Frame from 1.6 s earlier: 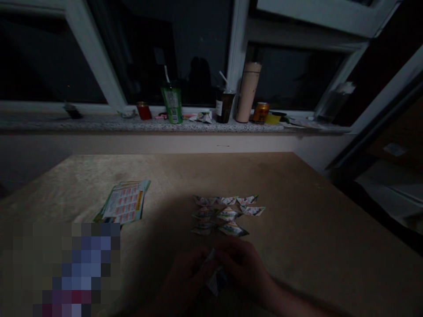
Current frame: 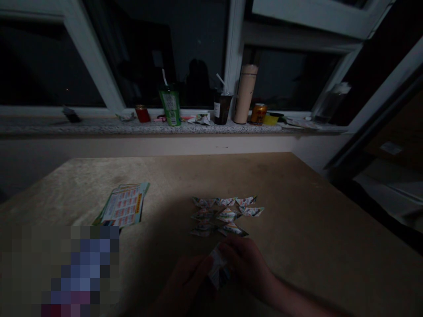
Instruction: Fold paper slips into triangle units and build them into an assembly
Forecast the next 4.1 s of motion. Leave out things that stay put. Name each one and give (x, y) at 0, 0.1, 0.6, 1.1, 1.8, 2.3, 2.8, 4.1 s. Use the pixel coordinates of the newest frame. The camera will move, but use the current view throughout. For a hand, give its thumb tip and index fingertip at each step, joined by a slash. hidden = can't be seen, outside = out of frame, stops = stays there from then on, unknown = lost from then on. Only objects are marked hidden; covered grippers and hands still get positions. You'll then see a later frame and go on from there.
folded printed paper slip: (217, 266) (216, 268) (215, 266) (215, 270) (209, 262) (211, 265) (216, 266) (219, 258)
left hand: (213, 257)/(218, 285) (212, 257)/(216, 276) (220, 262)/(220, 279) (221, 263)/(217, 282) (214, 256)/(211, 273) (208, 256)/(208, 264) (213, 258)/(212, 285) (214, 248)/(210, 285)
right hand: (218, 245)/(223, 261) (217, 246)/(222, 262) (215, 247)/(219, 261) (215, 248)/(221, 263) (216, 257)/(219, 271) (219, 255)/(221, 277) (218, 255)/(220, 275) (218, 241)/(224, 260)

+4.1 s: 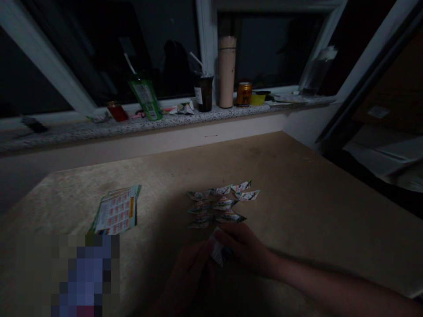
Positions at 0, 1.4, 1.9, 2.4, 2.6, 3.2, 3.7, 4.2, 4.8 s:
folded printed paper slip: (219, 248) (210, 236) (213, 238) (216, 239) (218, 238) (218, 238) (213, 236) (209, 237) (209, 236)
left hand: (212, 240)/(213, 274) (203, 231)/(210, 260) (204, 232)/(211, 267) (208, 236)/(211, 265) (208, 237)/(213, 259) (215, 251)/(214, 225) (218, 252)/(218, 231) (207, 239)/(208, 233) (204, 231)/(208, 236)
right hand: (215, 233)/(224, 248) (217, 227)/(223, 245) (217, 228)/(226, 247) (214, 237)/(216, 250) (214, 235)/(218, 247) (220, 239)/(221, 241) (215, 242)/(219, 246) (221, 237)/(221, 231) (223, 245)/(209, 247)

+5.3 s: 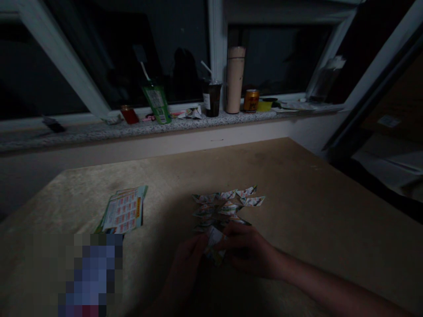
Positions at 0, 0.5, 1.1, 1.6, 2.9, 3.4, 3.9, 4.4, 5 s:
left hand: (205, 235)/(210, 240) (207, 236)/(210, 243) (210, 238)/(219, 258) (221, 254)/(223, 258) (218, 246)/(222, 270) (213, 244)/(225, 276) (211, 244)/(215, 263) (214, 245)/(213, 265) (219, 248)/(215, 266)
right hand: (226, 259)/(212, 252) (221, 265)/(213, 256) (221, 247)/(213, 235) (223, 241)/(214, 237) (222, 243)/(215, 233) (224, 240)/(217, 232) (220, 248)/(220, 263) stops

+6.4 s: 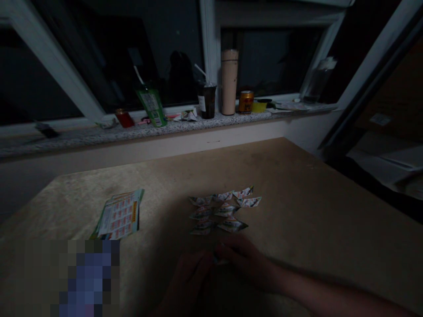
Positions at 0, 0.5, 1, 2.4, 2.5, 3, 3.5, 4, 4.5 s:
folded printed paper slip: (220, 257) (223, 257) (215, 248) (213, 241) (213, 240) (208, 245) (212, 250) (214, 250) (214, 245)
left hand: (211, 255)/(209, 281) (218, 256)/(212, 285) (212, 247)/(212, 271) (204, 243)/(207, 262) (207, 247)/(208, 247) (210, 253)/(211, 232) (214, 259)/(216, 238) (216, 262)/(218, 240) (217, 257)/(219, 238)
right hand: (216, 247)/(228, 263) (217, 242)/(227, 259) (215, 248)/(221, 267) (219, 241)/(228, 258) (220, 239)/(227, 255) (215, 245)/(212, 263) (217, 264)/(211, 245) (216, 261)/(210, 245) (218, 254)/(210, 238)

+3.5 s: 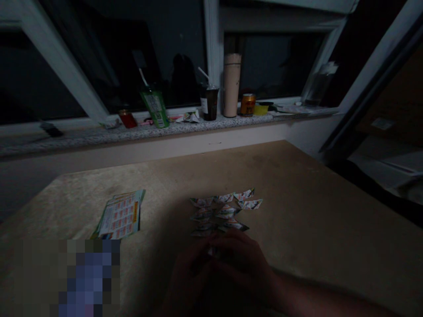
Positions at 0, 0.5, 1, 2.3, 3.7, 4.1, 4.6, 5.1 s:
folded printed paper slip: (213, 252) (215, 252) (215, 247) (214, 243) (216, 257) (217, 258) (225, 260) (220, 262)
left hand: (214, 261)/(217, 240) (217, 264)/(219, 242) (218, 259)/(220, 240) (219, 255)/(215, 230) (227, 265)/(229, 291) (227, 269)/(222, 296) (228, 277)/(221, 305) (229, 267)/(225, 288)
right hand: (218, 266)/(212, 247) (217, 263)/(212, 247) (219, 256)/(212, 240) (228, 251)/(216, 236) (216, 249)/(226, 268) (214, 252)/(227, 272) (216, 266)/(228, 278) (215, 247)/(227, 270)

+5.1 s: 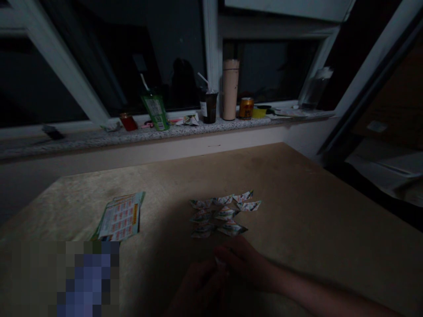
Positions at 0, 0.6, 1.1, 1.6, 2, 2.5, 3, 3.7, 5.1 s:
folded printed paper slip: (219, 263) (221, 270) (215, 257) (214, 249) (214, 252) (210, 259) (213, 270) (209, 252) (213, 255)
left hand: (227, 268)/(224, 289) (219, 260)/(217, 284) (206, 255)/(208, 252) (202, 256)/(202, 252) (206, 253)/(205, 249) (226, 268)/(220, 282) (233, 278)/(224, 291) (211, 252)/(215, 251) (209, 247)/(211, 253)
right hand: (214, 248)/(226, 271) (215, 249)/(226, 273) (213, 255)/(217, 272) (211, 262)/(225, 277) (212, 270)/(224, 283) (215, 253)/(225, 274) (216, 254)/(226, 267) (214, 250)/(216, 253) (213, 249)/(213, 257)

